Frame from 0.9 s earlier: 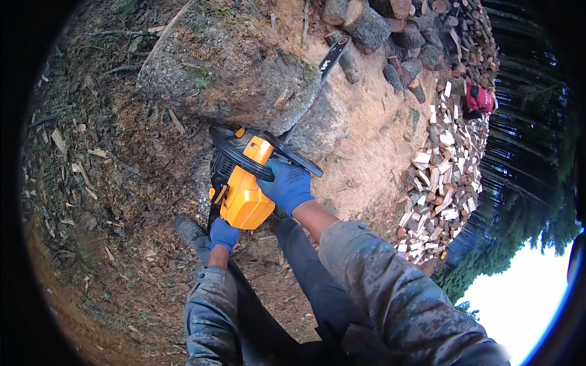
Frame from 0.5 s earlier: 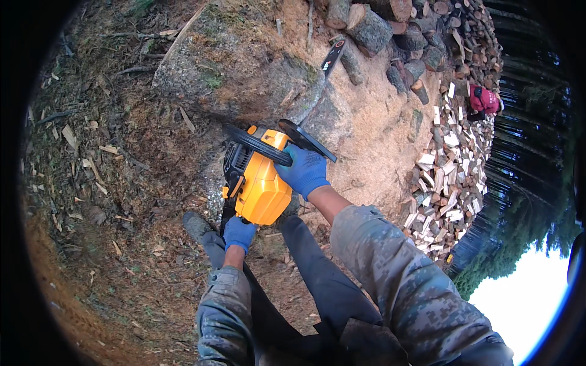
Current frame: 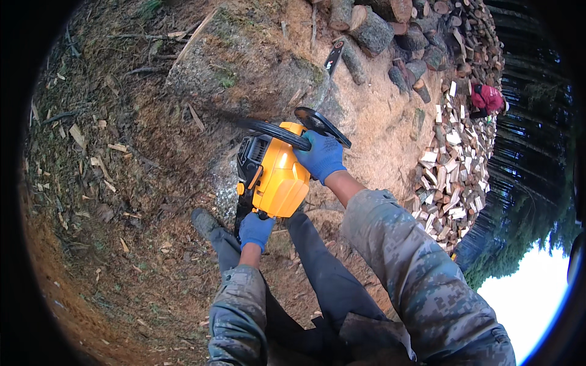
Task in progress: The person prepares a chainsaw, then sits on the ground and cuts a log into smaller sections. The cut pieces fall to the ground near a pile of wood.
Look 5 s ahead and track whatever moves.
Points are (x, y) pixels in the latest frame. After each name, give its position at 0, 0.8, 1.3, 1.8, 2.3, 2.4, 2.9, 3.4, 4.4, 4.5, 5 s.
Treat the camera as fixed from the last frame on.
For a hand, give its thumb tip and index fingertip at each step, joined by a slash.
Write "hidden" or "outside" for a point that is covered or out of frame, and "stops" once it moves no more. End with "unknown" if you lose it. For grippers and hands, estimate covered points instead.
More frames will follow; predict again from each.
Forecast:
orange and black chainsaw: (279, 167) (301, 155) (294, 157) (281, 167) (275, 167) (272, 170) (261, 169) (257, 162) (257, 153) stops
left hand: (274, 217)/(263, 220) (301, 215)/(288, 219) (290, 219)/(280, 223) (273, 219)/(264, 220) (268, 217)/(257, 215) (264, 217)/(254, 217) (253, 210)/(248, 206) (246, 198)/(242, 191) (245, 185)/(244, 180) stops
right hand: (293, 147)/(302, 144) (316, 120)/(325, 116) (310, 128)/(319, 125) (295, 145)/(304, 141) (290, 151)/(298, 147) (287, 154)/(294, 150) (274, 162)/(279, 157) (264, 163)/(272, 157) (266, 155)/(272, 149) (266, 153)/(274, 148) (269, 148)/(278, 143)

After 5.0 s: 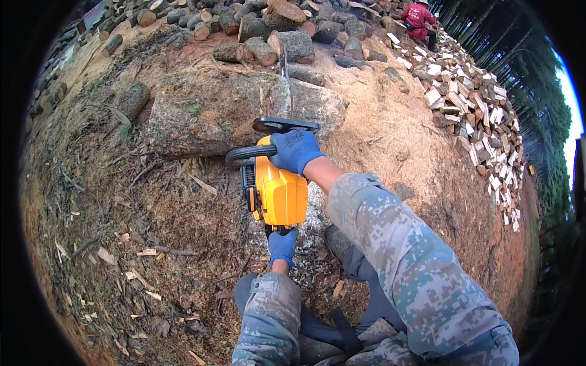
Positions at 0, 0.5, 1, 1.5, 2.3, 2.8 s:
orange and black chainsaw: (278, 177) (281, 172) (284, 165) (283, 165) (279, 177) (275, 182)
left hand: (295, 230)/(293, 229) (299, 226)/(296, 230) (307, 227)/(302, 234) (305, 228)/(302, 230) (297, 231)/(293, 231) (292, 232)/(289, 228)
right hand: (273, 154)/(280, 148) (273, 144)/(279, 139) (276, 129)/(281, 125) (275, 129)/(280, 122) (274, 152)/(279, 145) (272, 160)/(276, 153)

